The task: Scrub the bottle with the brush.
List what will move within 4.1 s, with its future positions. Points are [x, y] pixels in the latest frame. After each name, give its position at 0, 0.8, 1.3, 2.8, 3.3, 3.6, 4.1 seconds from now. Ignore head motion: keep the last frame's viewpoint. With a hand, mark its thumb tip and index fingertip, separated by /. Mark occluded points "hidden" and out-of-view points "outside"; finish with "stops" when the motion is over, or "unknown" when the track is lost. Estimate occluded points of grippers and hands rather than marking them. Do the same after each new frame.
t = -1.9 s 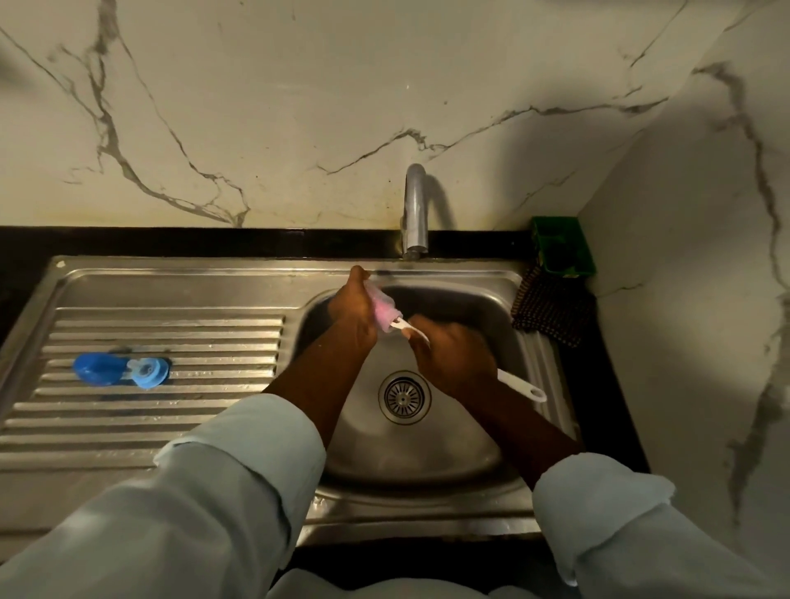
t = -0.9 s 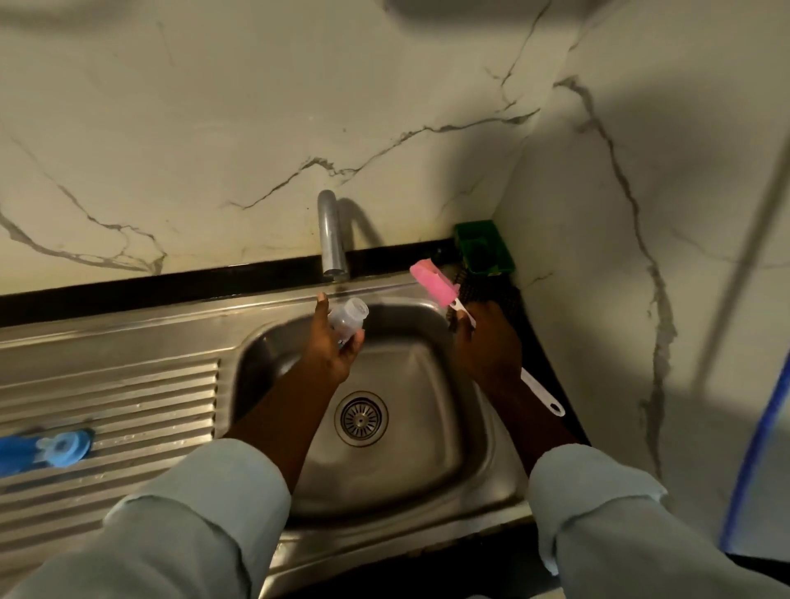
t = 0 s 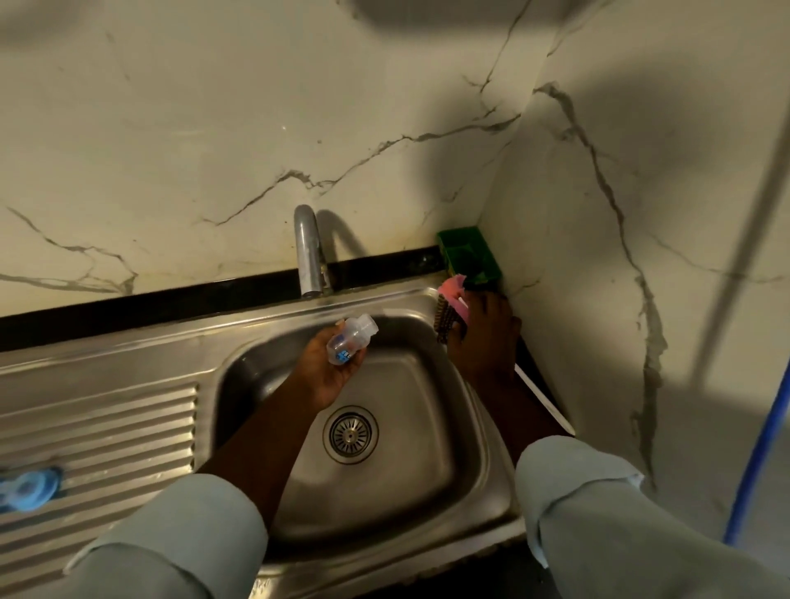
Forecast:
clear baby bottle: [351, 340] [278, 343] [308, 339] [321, 344] [324, 355] [323, 365] [334, 351]
left hand: [344, 326]/[355, 327] [267, 331]/[280, 335] [304, 327]/[305, 327] [301, 336]/[330, 353] [295, 351]/[315, 367] [304, 348]/[319, 364] [298, 352]/[317, 368]
right hand: [459, 330]/[469, 297] [319, 279]/[321, 275] [322, 277]/[317, 287] [308, 358]/[317, 315] [316, 370]/[316, 331] [318, 336]/[314, 355] [334, 337]/[313, 375]

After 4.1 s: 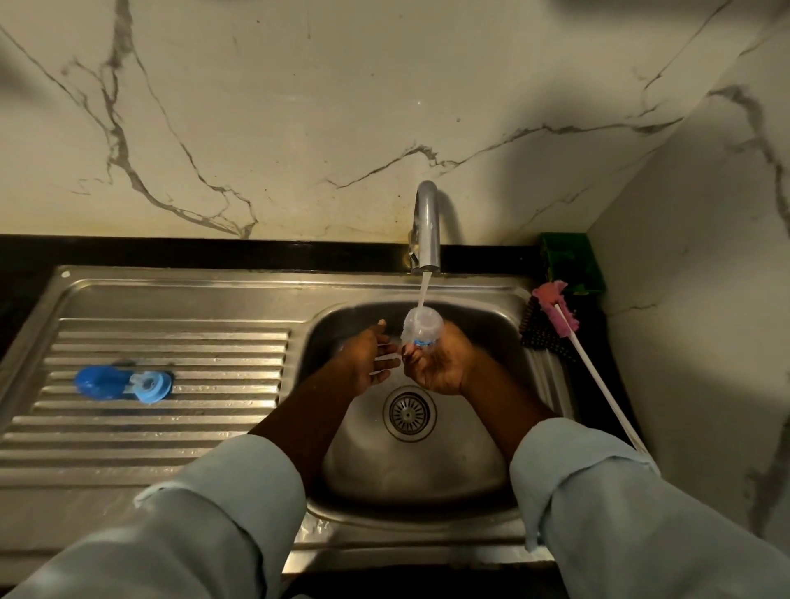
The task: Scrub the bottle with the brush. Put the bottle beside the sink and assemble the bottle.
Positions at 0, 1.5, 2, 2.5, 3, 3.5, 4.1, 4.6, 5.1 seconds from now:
clear baby bottle: [421, 330] [416, 316] [419, 348] [439, 375] [443, 373] [437, 346] [414, 415] [301, 412] [130, 403]
left hand: [385, 323]/[397, 342] [394, 232]/[413, 249] [384, 232]/[402, 251] [402, 335]/[396, 349] [408, 347]/[403, 360] [397, 355]/[396, 372] [366, 401]/[364, 416] [246, 419]/[240, 428] [73, 420]/[74, 424]
right hand: [422, 316]/[397, 347] [404, 328]/[417, 301] [405, 350]/[412, 332] [439, 362]/[419, 381] [443, 356]/[419, 386] [417, 355]/[452, 322] [409, 419]/[434, 405] [283, 438]/[304, 388] [110, 436]/[131, 372]

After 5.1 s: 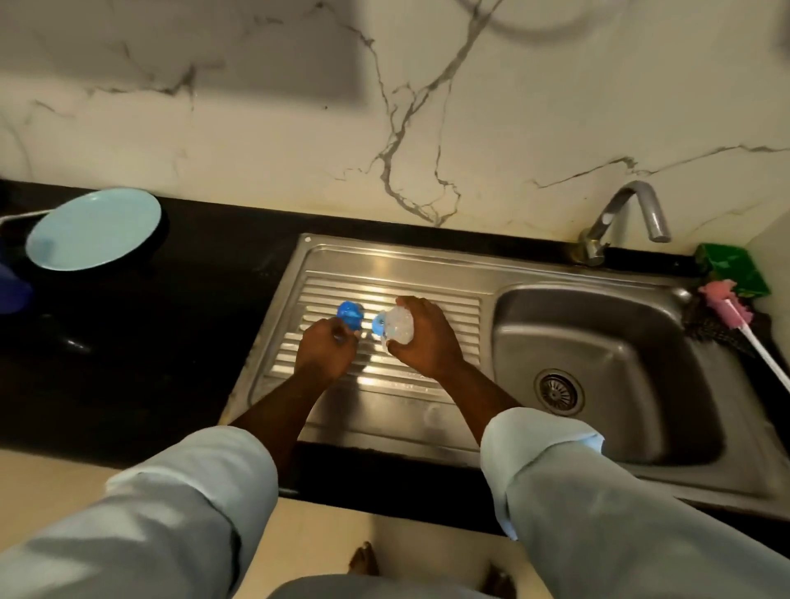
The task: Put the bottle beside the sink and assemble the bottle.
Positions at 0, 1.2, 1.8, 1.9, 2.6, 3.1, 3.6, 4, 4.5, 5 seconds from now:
clear baby bottle: [396, 325] [389, 334] [389, 334] [389, 334] [391, 330] [452, 325] [563, 334] [644, 328] [624, 335] [616, 322]
bottle nipple with light blue ring: [379, 325] hidden hidden hidden [378, 334] [420, 308] [489, 344] [570, 339] [569, 330] [556, 323]
left hand: [352, 333]/[348, 337] [366, 365]/[365, 351] [348, 342]/[356, 323] [357, 333]/[363, 314] [386, 325]/[393, 307] [414, 294]/[403, 295] [503, 320]/[480, 331] [568, 324]/[558, 342] [580, 315]/[567, 325] [572, 299]/[559, 314]
right hand: [385, 346]/[399, 302] [434, 374]/[436, 338] [426, 359]/[425, 326] [418, 358]/[420, 319] [380, 345]/[394, 306] [440, 322]/[465, 305] [576, 319]/[572, 326] [642, 317]/[624, 334] [631, 324]/[628, 329] [628, 299]/[616, 316]

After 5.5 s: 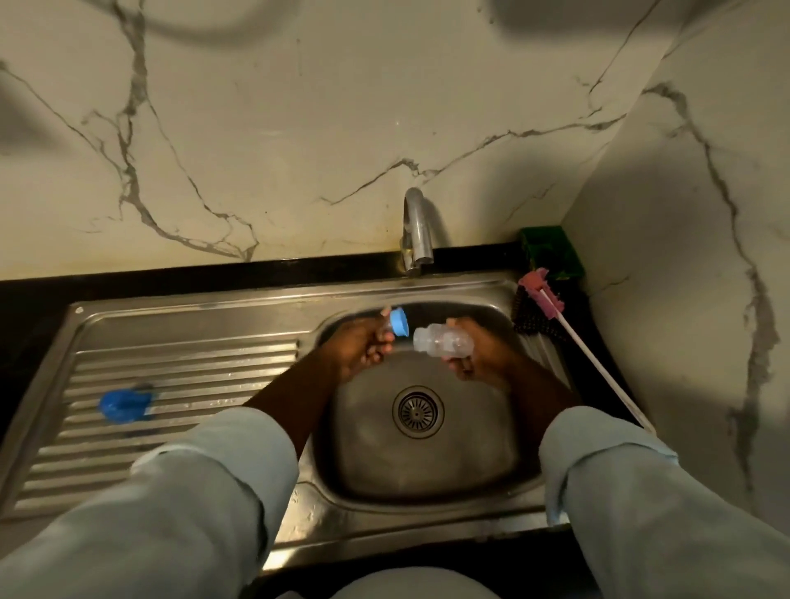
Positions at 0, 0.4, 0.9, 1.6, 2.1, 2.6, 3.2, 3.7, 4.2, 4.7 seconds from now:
clear baby bottle: [444, 341] [453, 340] [428, 353] [425, 349] [428, 350] [422, 347] [425, 354] [420, 351] stops
bottle nipple with light blue ring: [397, 322] [390, 348] [399, 357] [395, 351] stops
left hand: [395, 324]/[394, 336] [386, 333]/[384, 344] [396, 340]/[393, 358] [393, 329]/[393, 354] [401, 337]/[405, 338] [396, 336]/[399, 338] [400, 339]/[404, 334] [395, 336]/[399, 336] stops
right hand: [435, 343]/[443, 356] [456, 328]/[458, 330] [430, 361]/[424, 335] [429, 362]/[423, 334] [441, 330]/[436, 345] [428, 338]/[424, 328] [441, 329]/[424, 365] [431, 332]/[426, 334] [412, 345]/[423, 336] [423, 330]/[425, 334]

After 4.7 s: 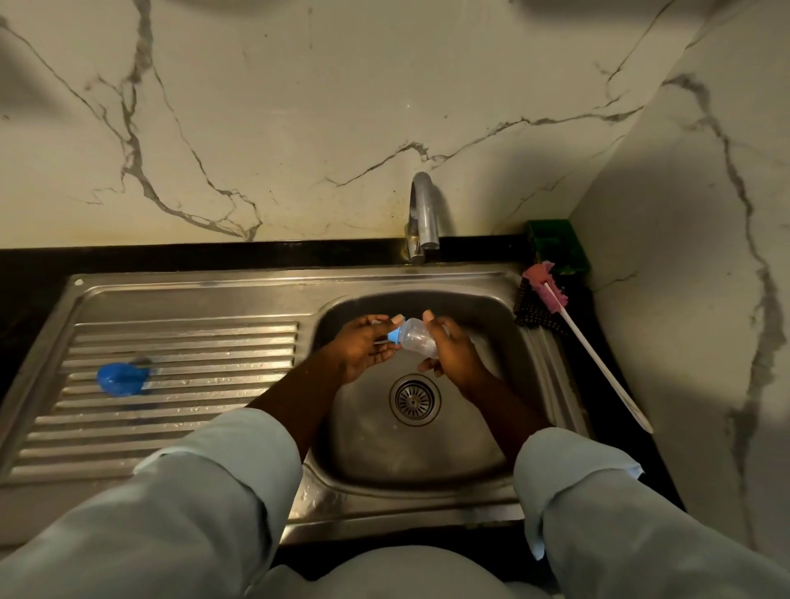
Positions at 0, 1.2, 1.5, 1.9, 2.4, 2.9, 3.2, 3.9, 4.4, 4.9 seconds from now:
clear baby bottle: [420, 338] [417, 339] [412, 355] [398, 351] [307, 352] [129, 324] [56, 352] [44, 371] [88, 376] [107, 378]
bottle nipple with light blue ring: [395, 333] [392, 333] [388, 347] [381, 325] [326, 328] [151, 305] [84, 332] [73, 357] [112, 370] [130, 370]
blue bottle cap: [120, 379] [120, 379] [120, 379] [120, 379] [120, 379] [120, 379] [120, 379] [119, 347] [118, 366] [133, 368]
left hand: [401, 322]/[394, 322] [398, 322]/[396, 325] [391, 335]/[392, 336] [388, 331]/[392, 342] [310, 339]/[317, 340] [114, 316]/[137, 316] [33, 339]/[62, 342] [25, 355]/[47, 364] [69, 342]/[104, 367] [93, 351]/[124, 376]
right hand: [425, 318]/[426, 322] [404, 344]/[416, 337] [414, 333]/[404, 364] [402, 338]/[388, 351] [353, 342]/[346, 359] [224, 363]/[221, 360] [119, 404]/[115, 351] [101, 369]/[115, 339] [95, 383]/[111, 351] [105, 367]/[133, 361]

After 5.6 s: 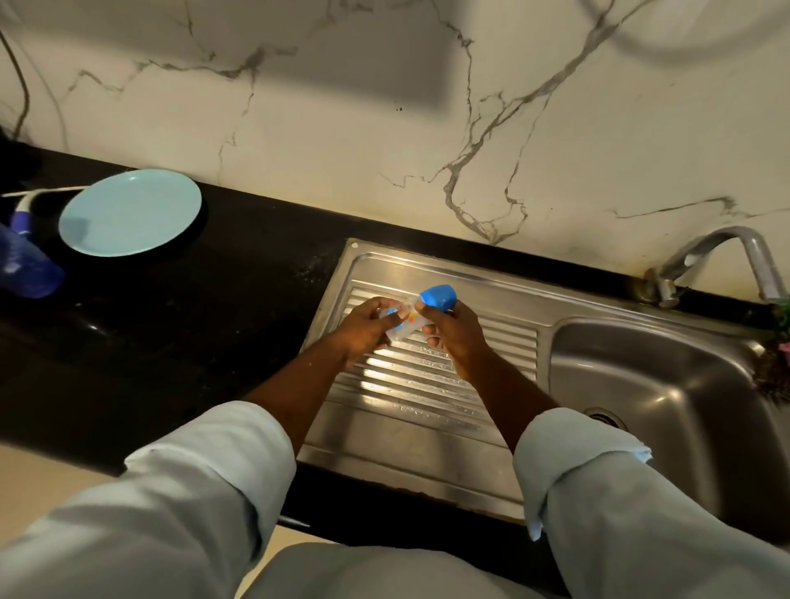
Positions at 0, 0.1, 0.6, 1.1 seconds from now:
clear baby bottle: [406, 320] [395, 319] [313, 313] [276, 319]
blue bottle cap: [438, 299] [424, 293] [321, 294] [273, 293]
left hand: [404, 313]/[400, 311] [401, 327]/[391, 313] [320, 332]/[307, 306] [262, 325]/[262, 307]
right hand: [418, 305]/[426, 302] [404, 308]/[419, 293] [313, 322]/[326, 287] [274, 320]/[281, 289]

